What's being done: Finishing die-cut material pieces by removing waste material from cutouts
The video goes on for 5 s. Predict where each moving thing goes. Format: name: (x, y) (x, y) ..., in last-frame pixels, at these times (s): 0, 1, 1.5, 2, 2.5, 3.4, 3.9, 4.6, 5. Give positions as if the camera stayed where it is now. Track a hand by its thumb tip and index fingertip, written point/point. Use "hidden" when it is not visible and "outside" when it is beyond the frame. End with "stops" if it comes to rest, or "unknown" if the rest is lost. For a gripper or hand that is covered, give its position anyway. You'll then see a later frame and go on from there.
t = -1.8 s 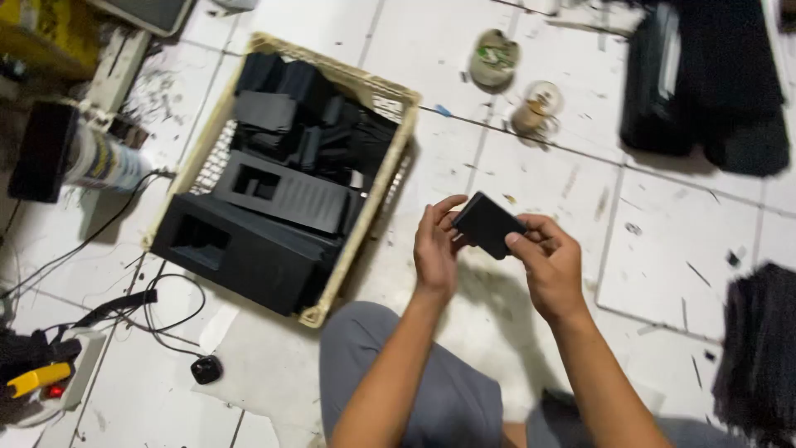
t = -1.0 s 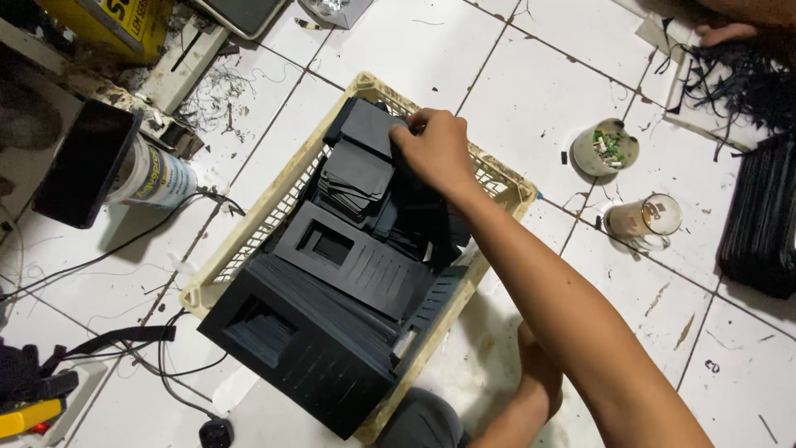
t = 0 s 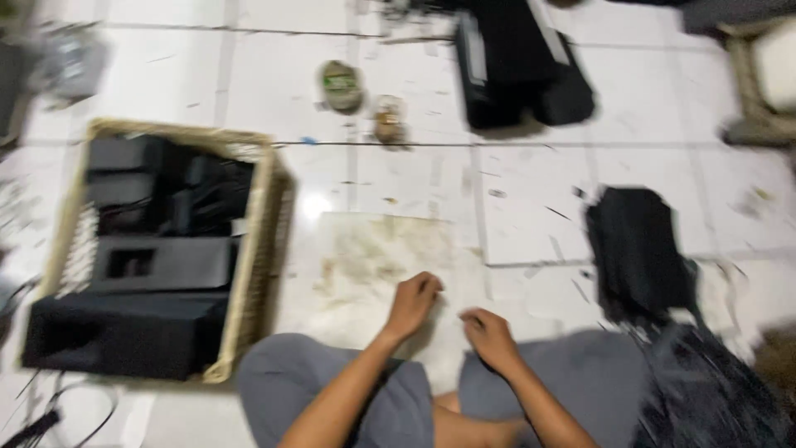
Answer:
stack of black die-cut sheets: (638, 253) (638, 253) (638, 253) (638, 253) (634, 256) (606, 250) (550, 240) (556, 229) (560, 228)
black sheet with window and slots: hidden hidden hidden hidden (651, 262) (616, 259) (561, 248) (564, 235) (571, 242)
left hand: (436, 283)/(441, 291) (443, 303)/(440, 280) (431, 292)/(436, 267) (575, 287)/(574, 282) (648, 265)/(593, 253) (619, 252)/(564, 245) (567, 238)/(513, 228) (554, 240)/(522, 222) (559, 258)/(539, 230)
right hand: (469, 330)/(463, 317) (457, 316)/(452, 300) (468, 304)/(476, 279) (680, 280)/(687, 274) (667, 261)/(679, 267) (625, 234)/(616, 251) (569, 228)/(573, 234) (564, 241)/(573, 232) (586, 248)/(600, 235)

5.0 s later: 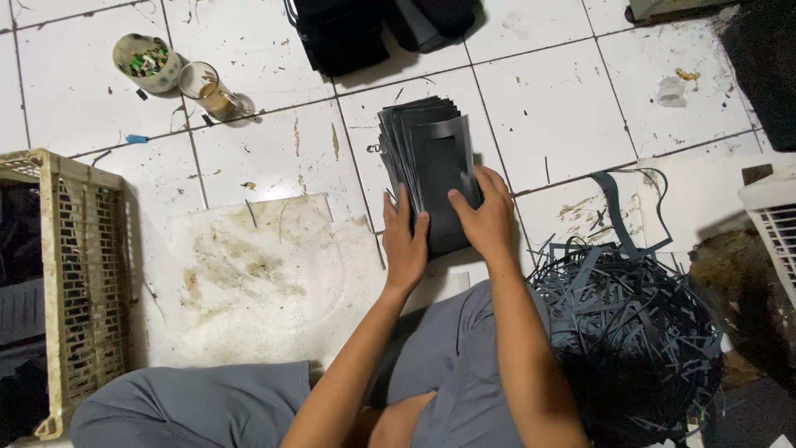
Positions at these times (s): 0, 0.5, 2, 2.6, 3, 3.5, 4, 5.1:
stack of black die-cut sheets: (420, 174) (417, 158) stops
black sheet with window and slots: (443, 184) (426, 210) (329, 264) (313, 279) (310, 287) (320, 287) (318, 297) (312, 296)
small dark rectangular cutout: hidden (415, 189) (233, 227) (208, 225) stops
thin black border offcut: hidden hidden hidden hidden (336, 296) (320, 217) (319, 237) (272, 228)
left hand: (424, 210)/(402, 181) (375, 236)/(356, 208) (230, 231)/(231, 229) (250, 252)/(285, 243) (288, 262)/(296, 248) (292, 265)/(295, 245) (306, 251)/(309, 256) (284, 259)/(309, 272)
right hand: (453, 189)/(473, 167) (444, 208)/(451, 200) (334, 245)/(330, 241) (324, 264)/(317, 255) (339, 234)/(334, 240) (329, 253)/(346, 217) (318, 261)/(317, 259) (325, 246)/(321, 244)

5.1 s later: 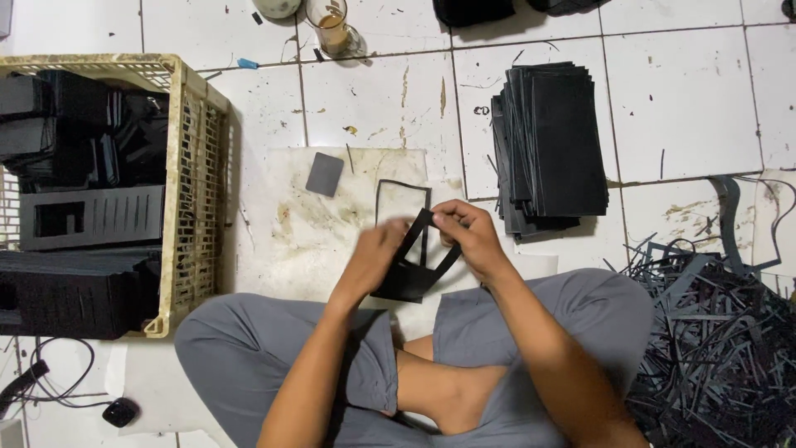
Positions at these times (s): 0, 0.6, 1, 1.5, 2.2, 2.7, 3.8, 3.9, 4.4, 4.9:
black sheet with window and slots: (413, 261) (393, 227) (389, 229) (390, 228) (345, 208) (375, 229) (417, 234) stops
thin black border offcut: (400, 187) (425, 229) (422, 251) (427, 248) (406, 263) (407, 259) (414, 288) stops
left hand: (402, 219)/(412, 237) (385, 216)/(386, 219) (377, 218)/(379, 220) (378, 220)/(380, 221) (335, 203)/(335, 201) (368, 218)/(369, 216) (417, 228)/(415, 230) (422, 231)/(419, 230) (408, 218)/(405, 218) (422, 227)/(416, 229)
right hand: (436, 215)/(430, 212) (426, 247)/(421, 269) (425, 263)/(432, 282) (431, 266)/(433, 287) (435, 293)/(430, 298) (415, 281)/(417, 240) (424, 240)/(423, 238) stops

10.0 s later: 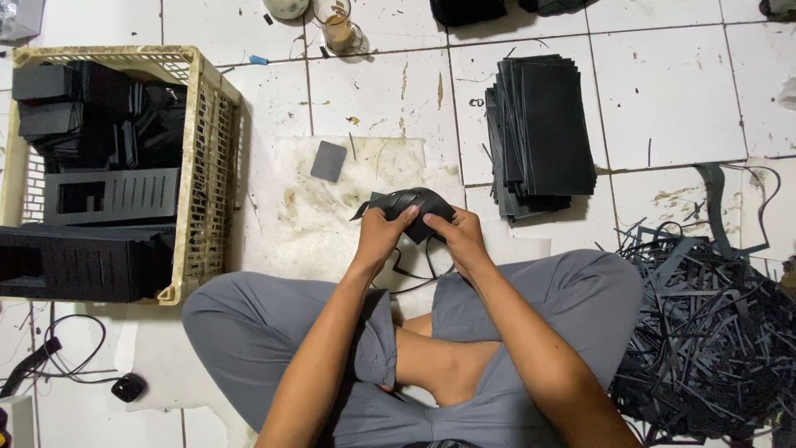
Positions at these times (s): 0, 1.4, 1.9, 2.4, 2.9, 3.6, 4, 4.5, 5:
black sheet with window and slots: (412, 210) (394, 204) (392, 202) (390, 211) (417, 221) (410, 203) stops
left hand: (417, 208)/(410, 224) (423, 217)/(418, 217) (407, 222)/(406, 226) (411, 220)/(404, 218) (395, 198)/(402, 203) (409, 215)/(400, 190) stops
right hand: (426, 218)/(425, 215) (435, 221)/(432, 221) (427, 225)/(421, 193) (409, 221)/(408, 202) (436, 209)/(426, 206) (425, 209)/(425, 203) (419, 216)/(420, 216) (425, 215)/(423, 211) (419, 217)/(419, 218)

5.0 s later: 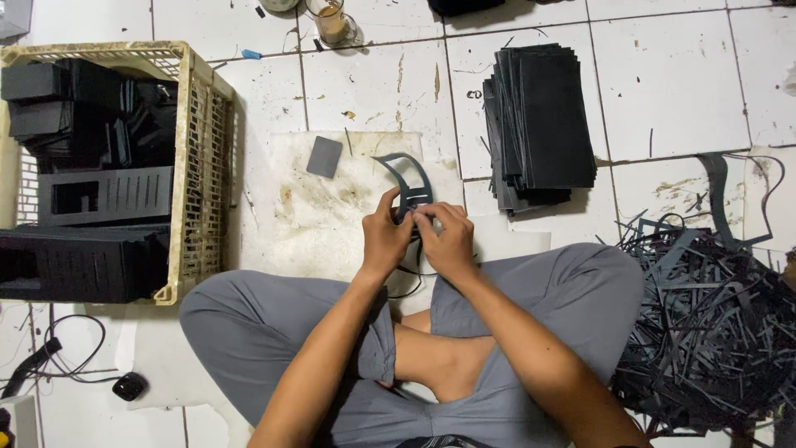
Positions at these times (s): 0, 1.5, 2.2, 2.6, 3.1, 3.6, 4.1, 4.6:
black sheet with window and slots: (412, 197) (410, 198) (408, 195) (409, 195) (400, 194) (403, 190) (405, 189) (399, 185)
right hand: (416, 214)/(416, 215) (428, 211)/(428, 207) (423, 211)/(425, 207) (420, 217)/(419, 213) (446, 216)/(443, 211) (426, 211)/(425, 207) (431, 218)/(428, 223) (430, 211)/(428, 192)

